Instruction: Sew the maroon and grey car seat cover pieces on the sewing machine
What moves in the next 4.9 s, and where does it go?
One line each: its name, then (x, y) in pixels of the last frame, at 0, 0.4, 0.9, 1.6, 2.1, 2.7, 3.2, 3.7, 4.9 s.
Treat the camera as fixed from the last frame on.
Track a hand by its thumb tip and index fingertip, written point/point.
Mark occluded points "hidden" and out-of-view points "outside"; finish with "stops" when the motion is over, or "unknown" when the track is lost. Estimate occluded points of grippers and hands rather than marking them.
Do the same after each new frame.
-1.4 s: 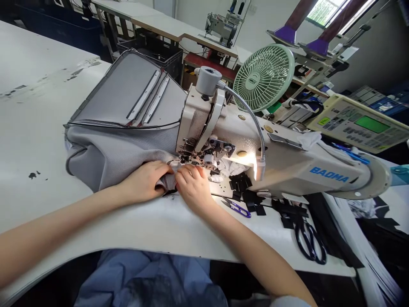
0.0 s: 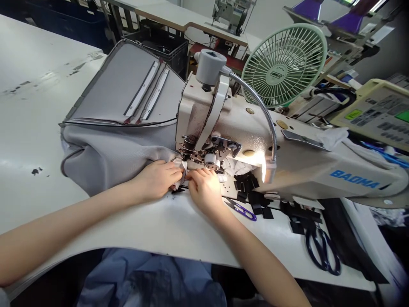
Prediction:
maroon and grey car seat cover: (120, 122) (120, 124) (123, 118) (122, 117) (123, 117) (122, 117) (123, 117) (123, 117) (126, 110)
left hand: (172, 180)/(176, 181) (174, 181)/(175, 183) (172, 175)/(174, 178) (173, 175)/(172, 179) (175, 184)/(173, 185) (175, 183)/(173, 184) (176, 182)/(174, 184) (173, 182)/(175, 183) (177, 168)/(178, 168)
right hand: (190, 178)/(187, 179) (185, 174)/(185, 177) (184, 172)/(184, 173) (187, 176)/(185, 177) (187, 175)/(185, 176) (189, 173)/(189, 176) (183, 172)/(184, 174) (183, 179)/(180, 180) (188, 172)/(184, 166)

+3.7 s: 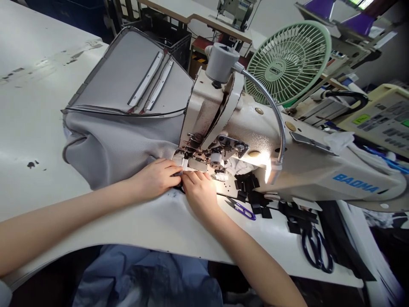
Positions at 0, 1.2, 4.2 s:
maroon and grey car seat cover: (125, 111) (128, 104) outside
left hand: (175, 179)/(176, 181) (179, 165)/(179, 165) (129, 162)/(145, 143)
right hand: (185, 177)/(182, 178) (190, 170)/(186, 163) unknown

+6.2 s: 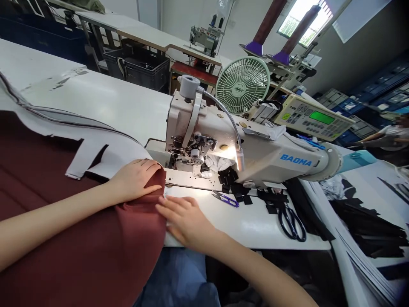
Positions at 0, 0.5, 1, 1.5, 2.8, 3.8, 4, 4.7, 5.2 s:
maroon and grey car seat cover: (73, 200) (68, 191) (44, 179) (52, 168) (83, 151) (85, 147) (81, 152) (88, 155) (118, 172)
small black fabric tab: hidden (229, 177) (173, 181) (165, 173) (171, 161) (173, 158) hidden hidden hidden
left hand: (158, 184)/(159, 169) (161, 191)/(164, 178) (160, 185)/(165, 172) (162, 176)/(165, 170) (170, 162)/(168, 161) (169, 156)/(169, 154) (169, 180)/(163, 178) (164, 175)/(160, 180) (168, 176)/(169, 172)
right hand: (172, 222)/(162, 206) (231, 181)/(231, 182) (181, 185)/(181, 185) (172, 178)/(172, 178) (170, 185)/(165, 177) (172, 179)/(168, 169) (174, 177)/(167, 169) (172, 172)/(170, 174) (238, 200)/(233, 194)

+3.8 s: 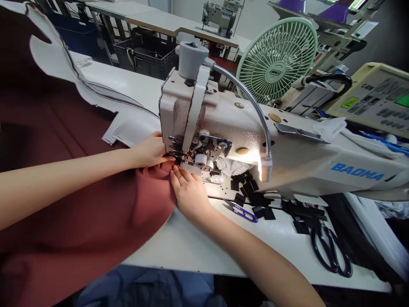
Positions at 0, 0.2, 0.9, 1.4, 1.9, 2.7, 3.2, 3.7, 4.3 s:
maroon and grey car seat cover: (70, 149) (63, 156) (70, 160) (107, 180) (71, 165) (60, 159) (64, 152) (67, 152) (71, 147)
small black fabric tab: hidden hidden hidden hidden (310, 232) (171, 176) (171, 176) (174, 169) (177, 165)
left hand: (172, 157)/(173, 154) (170, 187)/(165, 184) (163, 183)/(160, 188) (168, 184)/(171, 177) (168, 180)/(170, 175) (166, 178)/(168, 175) (169, 177)/(171, 174) (170, 172)/(176, 170) (173, 168)/(170, 167)
right hand: (174, 185)/(171, 172) (177, 183)/(169, 173) (175, 177)/(174, 178) (257, 219)/(251, 209) (315, 241)/(308, 227) (183, 178)/(178, 175) (172, 197)/(168, 188) (175, 199)/(170, 191) (178, 191)/(175, 189)

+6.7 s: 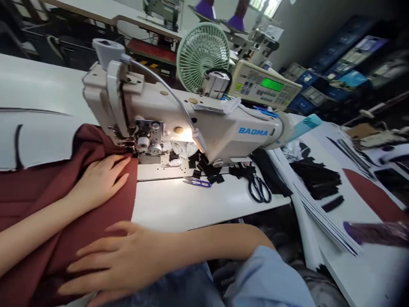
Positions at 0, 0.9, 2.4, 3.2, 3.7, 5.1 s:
maroon and grey car seat cover: (51, 200) (75, 205) outside outside outside outside
long black plastic strip: hidden (285, 174) (119, 220) (124, 209) (132, 193) (125, 165)
left hand: (125, 171)/(128, 158) (124, 173)/(128, 160) (124, 168)/(135, 160) (126, 166)/(135, 158) (130, 152)/(132, 147) unknown
right hand: (88, 296)/(80, 278) (289, 174)/(290, 176) (133, 197)/(133, 202) (134, 192)/(135, 199) (136, 174)/(137, 179) (133, 188)/(135, 192)

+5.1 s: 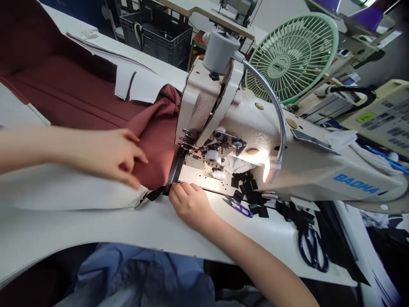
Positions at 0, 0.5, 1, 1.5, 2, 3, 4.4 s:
maroon and grey car seat cover: (86, 111) (50, 106) (63, 127) (74, 125) (81, 125) (87, 138) (90, 106)
long black plastic strip: (174, 168) (177, 168) (178, 172) (178, 173) (179, 171) (180, 174) (185, 154)
right hand: (174, 193)/(173, 196) (182, 190)/(176, 191) (178, 194)/(170, 192) (173, 201)/(171, 201) (168, 198)/(170, 201) (167, 217)/(166, 216) (185, 184)/(177, 178)

